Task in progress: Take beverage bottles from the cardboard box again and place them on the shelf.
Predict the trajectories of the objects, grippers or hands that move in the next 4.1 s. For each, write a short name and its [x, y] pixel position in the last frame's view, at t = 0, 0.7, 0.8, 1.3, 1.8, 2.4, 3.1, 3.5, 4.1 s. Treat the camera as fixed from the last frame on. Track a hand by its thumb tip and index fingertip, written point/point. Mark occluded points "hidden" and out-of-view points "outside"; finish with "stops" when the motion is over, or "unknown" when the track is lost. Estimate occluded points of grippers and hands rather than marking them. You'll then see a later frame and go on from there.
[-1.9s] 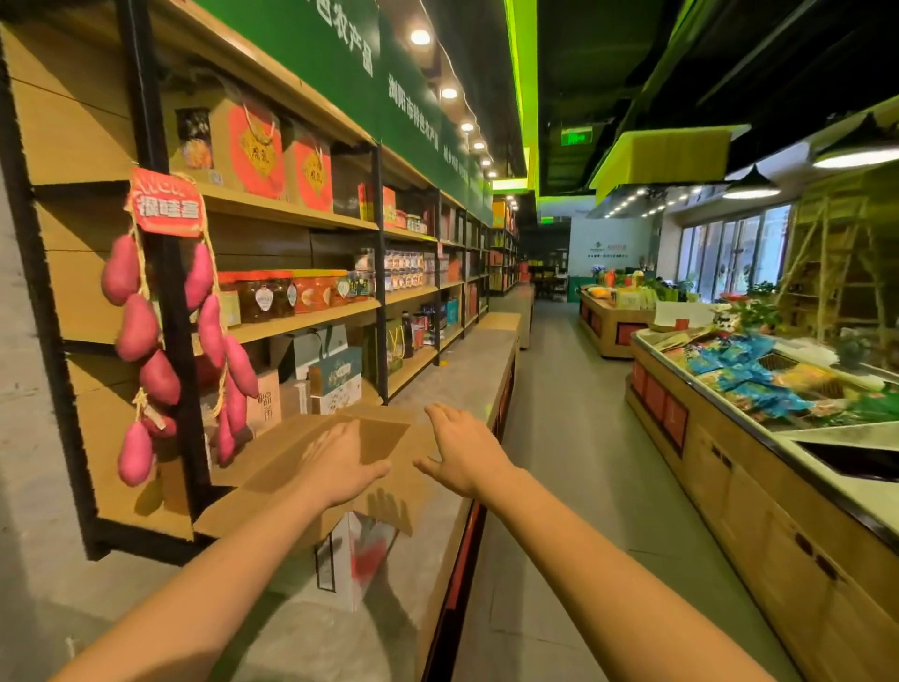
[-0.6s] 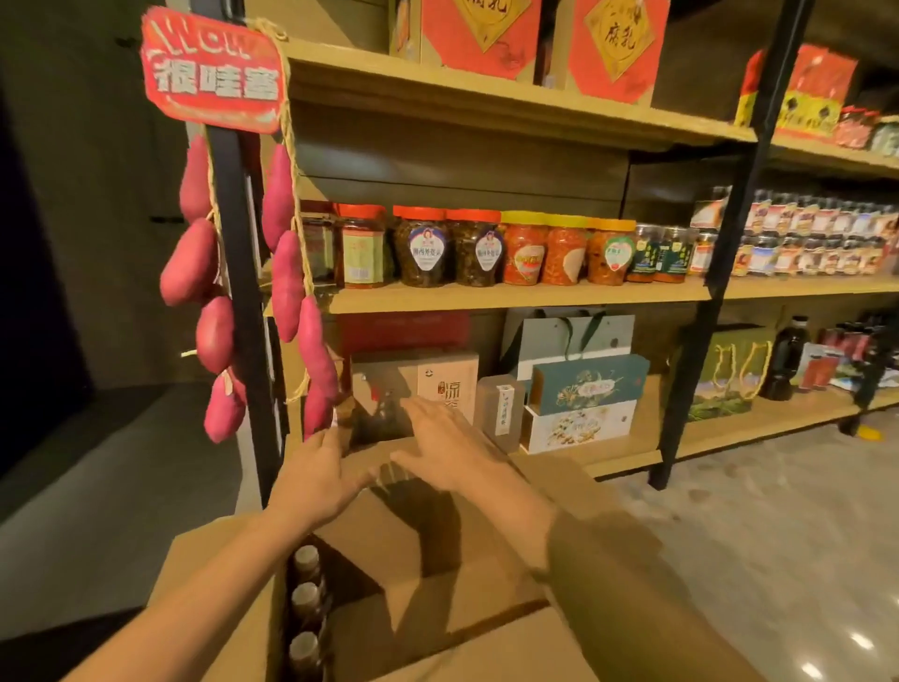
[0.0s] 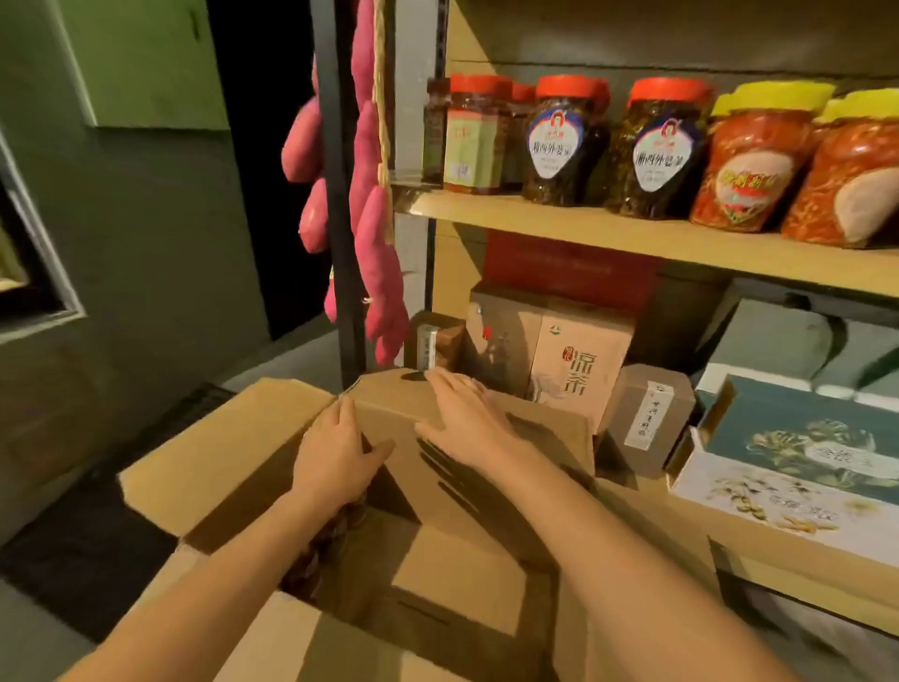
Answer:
brown Nescafe coffee bottle: [354, 509] [354, 509] [354, 509] [350, 472] [350, 473] [326, 414] hidden hidden outside
brown Nescafe coffee bottle: [332, 537] [332, 537] [332, 537] [320, 501] [321, 499] [250, 451] hidden hidden hidden
left hand: [396, 429]/[360, 387] [379, 487]/[324, 465] [370, 490]/[315, 479] [335, 494]/[298, 507] [332, 490]/[304, 500] [258, 396]/[233, 397] unknown
right hand: [413, 418]/[423, 362] [385, 483]/[378, 438] [377, 483]/[369, 442] [343, 477]/[348, 445] [342, 474]/[349, 459] [281, 379]/[299, 357] unknown

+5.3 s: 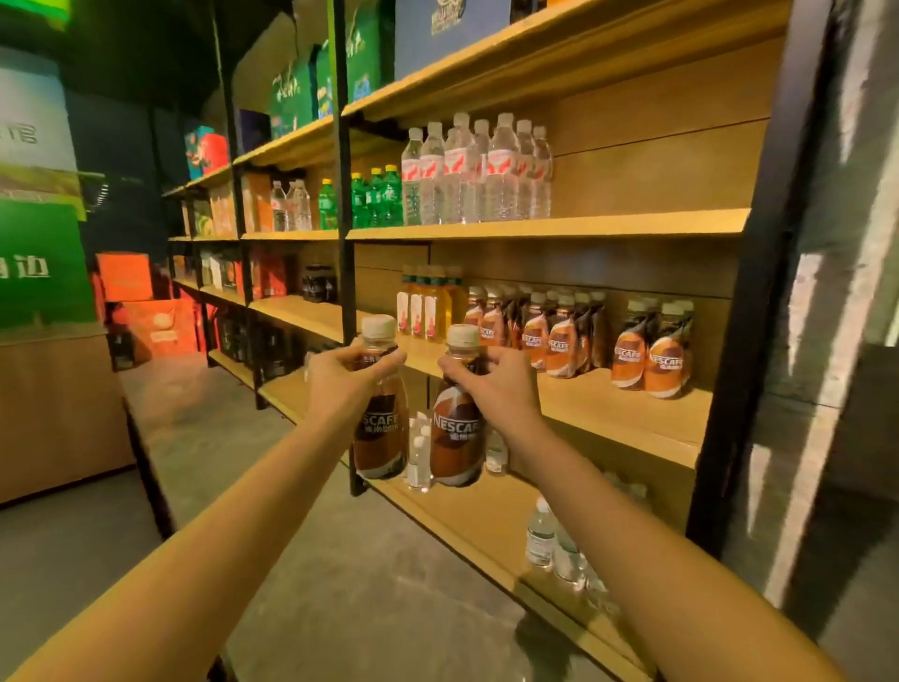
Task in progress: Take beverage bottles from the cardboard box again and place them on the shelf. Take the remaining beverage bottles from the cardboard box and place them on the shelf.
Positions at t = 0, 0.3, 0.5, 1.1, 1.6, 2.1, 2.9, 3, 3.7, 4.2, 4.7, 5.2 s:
brown Nescafe coffee bottle: [458, 409] [508, 364] [541, 347] [618, 349] [628, 350] [649, 356] [649, 348] [646, 346] [595, 326] hidden hidden hidden
brown Nescafe coffee bottle: [379, 401] [476, 357] [513, 342] [591, 344] [605, 349] [621, 354] [628, 350] [623, 346] [568, 323] hidden hidden hidden
left hand: [411, 345]/[400, 345] [496, 320]/[490, 320] [539, 314]/[535, 314] [621, 325]/[620, 322] [623, 351]/[610, 336] [631, 386]/[621, 390] [637, 375]/[619, 389] [632, 376]/[614, 374] [784, 451]/[820, 377] unknown
right hand: [443, 357]/[455, 352] [502, 329]/[516, 330] [550, 317]/[565, 318] [636, 326]/[649, 326] [629, 350]/[675, 357] [628, 391]/[670, 405] [624, 370]/[678, 396] [622, 373]/[669, 395] [807, 476]/outside unknown

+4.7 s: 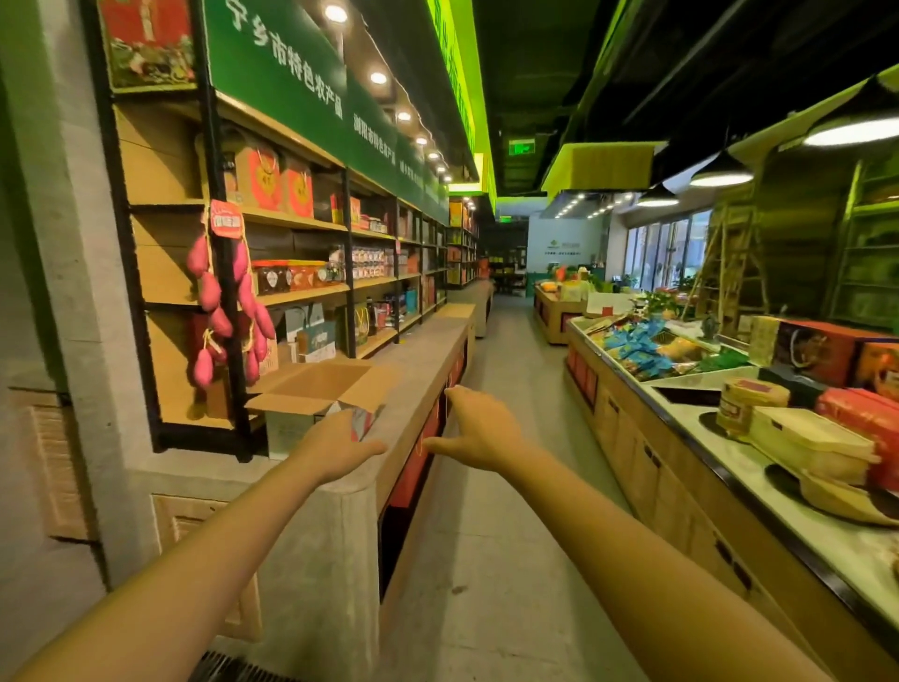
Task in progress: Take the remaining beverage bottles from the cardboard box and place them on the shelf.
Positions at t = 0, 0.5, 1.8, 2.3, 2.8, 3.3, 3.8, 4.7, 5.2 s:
brown Nescafe coffee bottle: hidden hidden [316, 422] [316, 422] [316, 422] [316, 422] [316, 425] [312, 391] [339, 333]
brown Nescafe coffee bottle: hidden hidden hidden [334, 418] [334, 418] [334, 418] [336, 422] [323, 398] [346, 340]
left hand: [391, 446]/[375, 428] [443, 350]/[422, 332] [355, 335]/[332, 324] [312, 352]/[290, 343] [324, 371]/[317, 368] [326, 404]/[337, 414] [328, 413]/[329, 425] [318, 391]/[317, 394] [340, 328]/[340, 329]
right hand: [416, 444]/[443, 400] [451, 359]/[465, 336] [362, 330]/[354, 317] [313, 345]/[294, 333] [322, 374]/[302, 368] [319, 405]/[302, 409] [322, 422]/[305, 429] [312, 388]/[298, 390] [337, 328]/[330, 325]

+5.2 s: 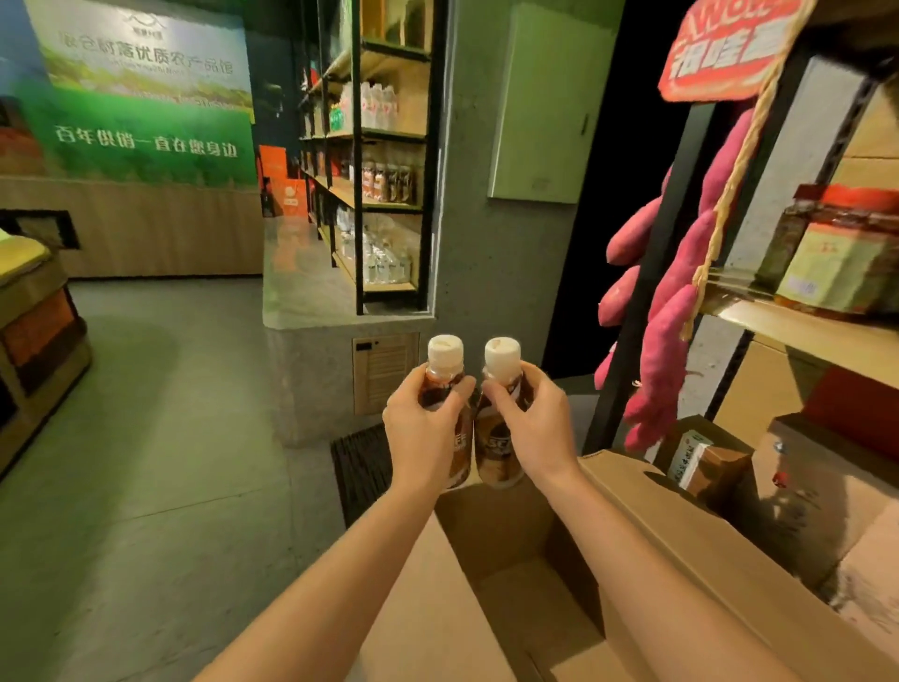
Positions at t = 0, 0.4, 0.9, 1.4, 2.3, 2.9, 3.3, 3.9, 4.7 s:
brown Nescafe coffee bottle: [500, 415] [251, 300] [139, 227] [178, 183] [263, 181] [334, 177] [355, 177] [365, 182] [383, 188]
brown Nescafe coffee bottle: [445, 413] [205, 317] [83, 240] [142, 189] [249, 183] [324, 172] [356, 176] [361, 179] [377, 185]
left hand: [471, 379]/[460, 372] [219, 277]/[218, 278] [95, 205]/[90, 204] [150, 169]/[146, 164] [257, 169]/[255, 168] [328, 161]/[329, 161] [359, 166]/[364, 167] [362, 173]/[368, 170] [365, 190]/[382, 198]
right hand: [484, 382]/[491, 361] [242, 259]/[247, 253] [125, 192]/[132, 192] [171, 162]/[174, 163] [265, 167]/[266, 168] [333, 161]/[344, 165] [360, 166]/[361, 166] [362, 174]/[375, 175] [373, 195]/[383, 201]

